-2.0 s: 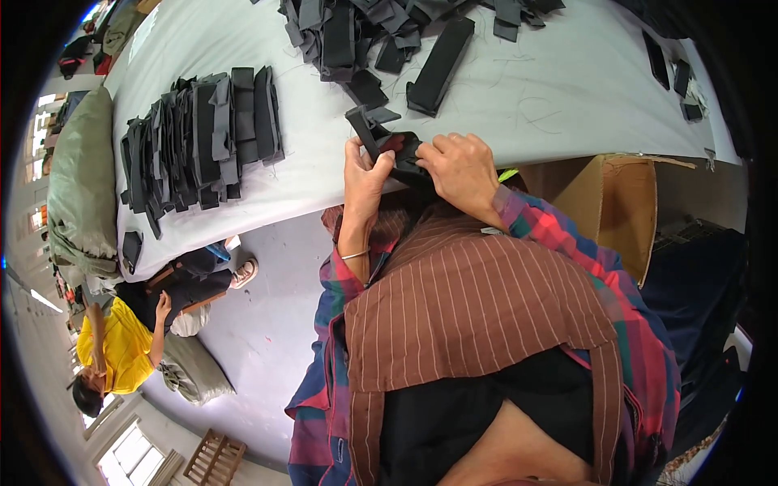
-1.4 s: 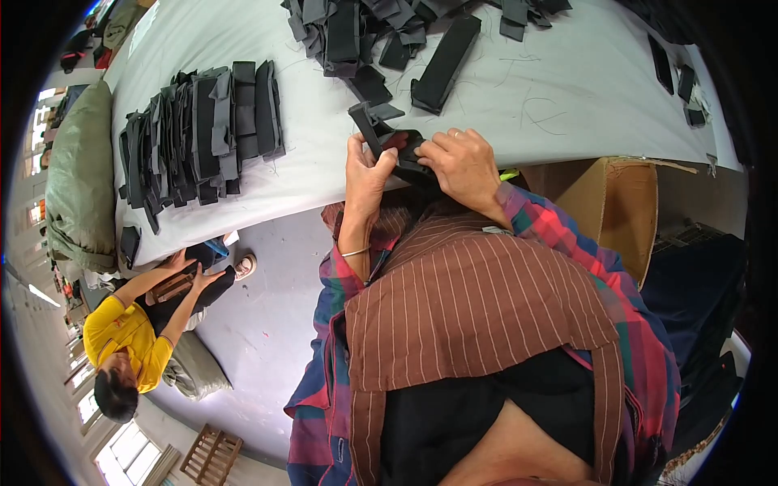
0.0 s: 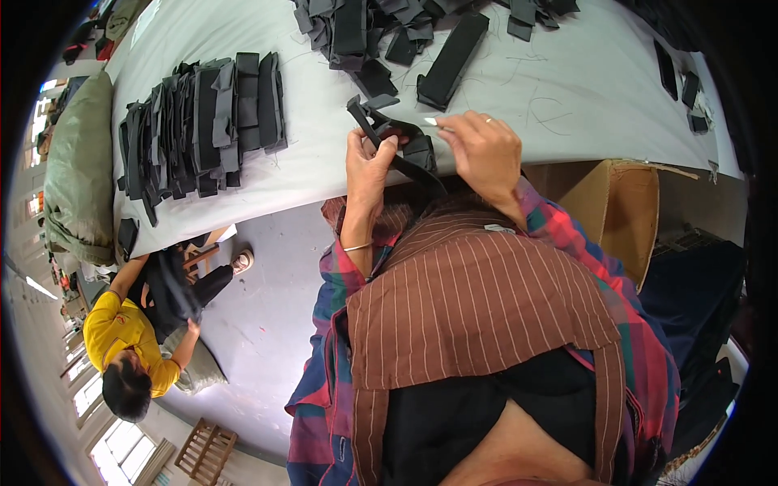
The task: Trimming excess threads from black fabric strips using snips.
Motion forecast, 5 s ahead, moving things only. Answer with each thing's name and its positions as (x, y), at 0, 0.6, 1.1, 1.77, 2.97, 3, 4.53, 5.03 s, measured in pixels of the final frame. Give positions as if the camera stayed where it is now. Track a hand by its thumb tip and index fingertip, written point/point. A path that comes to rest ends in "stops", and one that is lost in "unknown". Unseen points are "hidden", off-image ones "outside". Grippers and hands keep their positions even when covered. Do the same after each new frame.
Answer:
thread snips with green ribbon: (442, 125) (437, 127) (445, 130) (443, 126) (432, 122) (430, 122) (436, 132) (444, 160)
black fabric strip: (401, 146) (407, 147) (410, 142) (410, 111) (434, 174) (433, 176) (417, 166) (423, 193)
left hand: (396, 138)/(381, 127) (401, 138)/(396, 125) (409, 144)/(398, 120) (405, 149)/(392, 119) (407, 168)/(422, 159) (408, 167)/(422, 158) (398, 159)/(378, 134) (410, 178)/(408, 154)
right hand: (442, 134)/(446, 125) (434, 135)/(432, 125) (446, 137)/(438, 122) (438, 133)/(429, 103) (426, 153)/(400, 122) (422, 152)/(396, 121) (419, 142)/(417, 138) (432, 169)/(434, 169)

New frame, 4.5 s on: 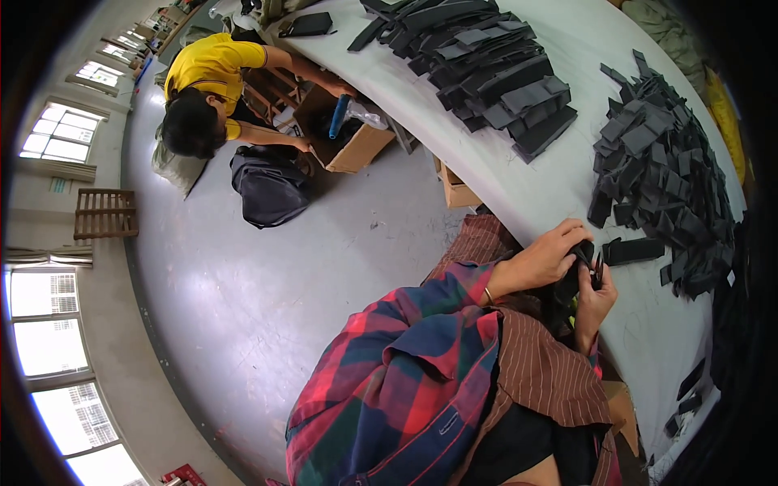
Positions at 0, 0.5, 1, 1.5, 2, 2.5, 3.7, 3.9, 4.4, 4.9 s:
thread snips with green ribbon: (597, 271) (584, 288) (587, 297) (575, 294) (580, 293) (578, 289) (612, 276) (604, 281) (593, 279) (594, 277)
black fabric strip: (571, 273) (557, 289) (554, 301) (549, 292) (555, 288) (557, 278) (565, 262) stops
left hand: (571, 258)/(585, 237) (569, 276)/(582, 264) (577, 267)/(576, 278) (570, 256)/(561, 270) (554, 298)/(568, 276) (552, 284)/(560, 274) (560, 267)/(572, 252) stops
right hand: (584, 264)/(585, 261) (573, 284)/(575, 285) (564, 292)/(569, 293) (555, 288)/(561, 284) (560, 289)/(564, 287) (571, 285)/(577, 273) (601, 278)/(611, 268) (595, 285)/(609, 271) (587, 284)/(599, 275) (589, 283)/(599, 273)

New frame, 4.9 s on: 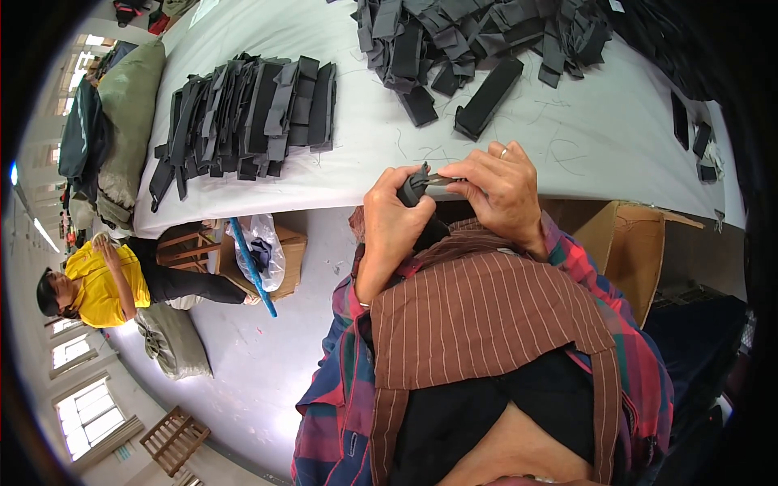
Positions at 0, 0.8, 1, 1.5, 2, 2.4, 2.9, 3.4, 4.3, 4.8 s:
thread snips with green ribbon: (447, 180) (446, 179) (446, 179) (456, 178) (472, 177) (465, 165) (482, 156) (509, 146) (549, 116) (537, 99)
black fabric strip: (415, 192) (414, 190) (414, 189) (415, 186) (432, 195) (440, 193) (259, 115) (264, 108) stops
black fabric strip: (489, 97) (489, 97) (489, 97) (489, 97) (489, 97) (489, 97) (489, 97) (489, 97) (488, 113) (474, 118)
left hand: (424, 196)/(420, 168) (424, 192)/(417, 166) (424, 189)/(416, 163) (428, 189)/(416, 159) (415, 181)/(388, 169) (416, 197)/(408, 178) (239, 118)/(233, 119) (337, 88)/(345, 80) (469, 141)/(470, 97) (474, 145)/(465, 113)
right hand: (451, 187)/(446, 173) (447, 186)/(447, 174) (446, 187)/(447, 173) (450, 183)/(452, 168) (454, 194)/(450, 176) (461, 171)/(454, 156) (469, 158)/(466, 154) (494, 146)/(491, 144) (542, 115)/(540, 106) (532, 102)/(534, 88)

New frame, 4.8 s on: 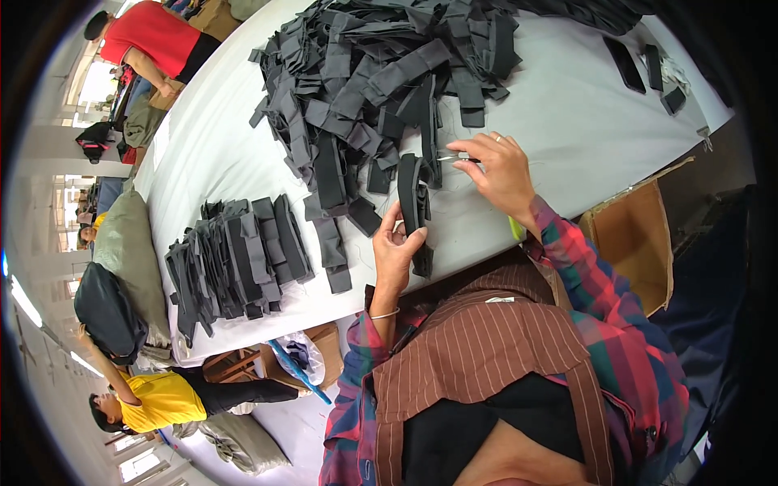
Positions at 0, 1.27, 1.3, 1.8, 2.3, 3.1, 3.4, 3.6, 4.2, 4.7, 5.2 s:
thread snips with green ribbon: (463, 158) (457, 148) (462, 146) (474, 186) (472, 190) (447, 203) (423, 217) (421, 232) (415, 243) (414, 245) (409, 252)
black fabric strip: (413, 207) (434, 212) (437, 213) (449, 220) (450, 224) (425, 237) (410, 252) (407, 272) (400, 287) (399, 287) (408, 290)
dark gray fabric strip: (329, 248) (329, 248) (329, 248) (329, 248) (311, 224) (270, 249) stops
left hand: (425, 231)/(407, 199) (437, 237)/(430, 202) (440, 237)/(432, 201) (421, 238)/(413, 217) (323, 260)/(309, 237) (289, 252)/(282, 239) (418, 269)/(383, 227) (400, 271)/(399, 242) (389, 279)/(393, 256) (388, 280)/(392, 257) (398, 281)/(396, 256)
right hand: (459, 164)/(455, 147) (461, 149)/(460, 140) (463, 146)/(462, 137) (455, 199)/(452, 182) (455, 204)/(458, 195) (429, 219)/(429, 204) (409, 234)/(404, 218) (403, 244)/(398, 228) (417, 248)/(405, 236) (416, 251)/(408, 241) (410, 256)/(406, 248)

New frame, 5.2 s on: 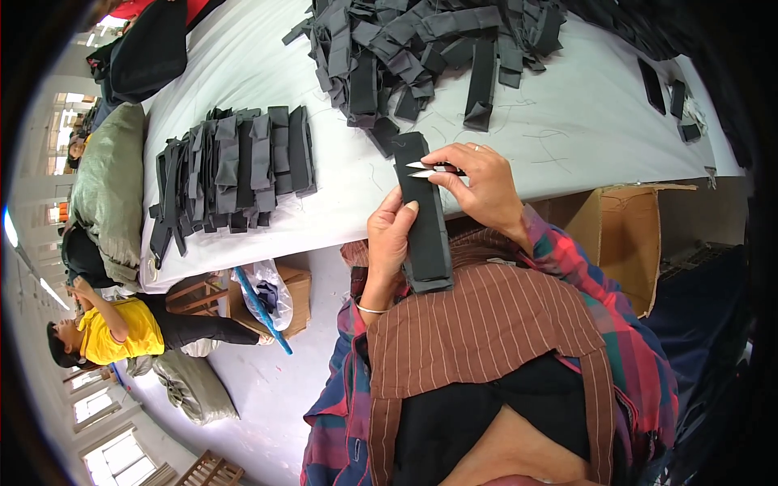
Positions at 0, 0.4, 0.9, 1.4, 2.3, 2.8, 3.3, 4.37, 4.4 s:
thread snips with green ribbon: (435, 170) (440, 155) (448, 137) (455, 110) (436, 182) (453, 187) (443, 191) (423, 214) (425, 212)
black fabric strip: (423, 213) (426, 215) (430, 217) (441, 187) (412, 181) (403, 181) (396, 172) (406, 185) (410, 184)
left hand: (413, 202)/(415, 179) (420, 206)/(418, 178) (423, 211)/(422, 181) (442, 234)/(449, 200) (421, 221)/(425, 197) (407, 218)/(414, 193) (423, 230)/(412, 185) (408, 216)/(405, 198) (409, 216)/(406, 198)
right hand: (435, 174)/(433, 165) (437, 160)/(435, 150) (436, 141)/(436, 133) (437, 135)/(431, 108) (437, 185)/(437, 175) (446, 195)/(443, 181) (435, 208)/(429, 180) (427, 221)/(416, 201) (427, 221)/(415, 201)

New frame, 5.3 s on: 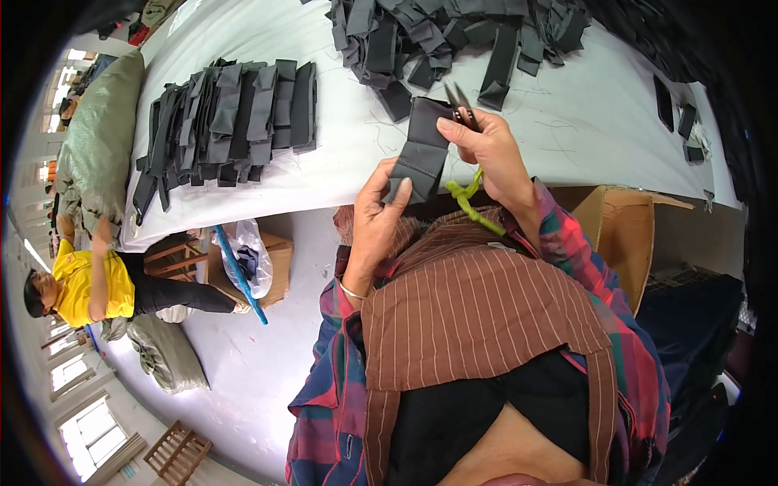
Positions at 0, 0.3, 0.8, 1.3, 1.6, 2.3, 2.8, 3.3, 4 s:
thread snips with green ribbon: (463, 109) (455, 143) (457, 153) (447, 169) (435, 183) (441, 222) (437, 176) (452, 158) (462, 178)
black fabric strip: (421, 152) (402, 158) (409, 163) (413, 164) (400, 138) (410, 164) (390, 149) (389, 159) (392, 163)
left hand: (410, 181)/(414, 168) (392, 177)/(397, 166) (400, 178)/(404, 168) (401, 183)/(409, 172) (398, 179)/(392, 164) (399, 168)/(408, 166) (414, 177)/(414, 165) (411, 176)/(410, 164) (405, 174)/(406, 166)
right hand: (442, 125)/(452, 136) (446, 154)/(446, 136) (453, 164)/(443, 145) (451, 172)/(443, 160) (431, 192)/(419, 168) (452, 211)/(435, 210) (422, 181)/(426, 170) (443, 172)/(438, 153) (454, 187)/(453, 169)

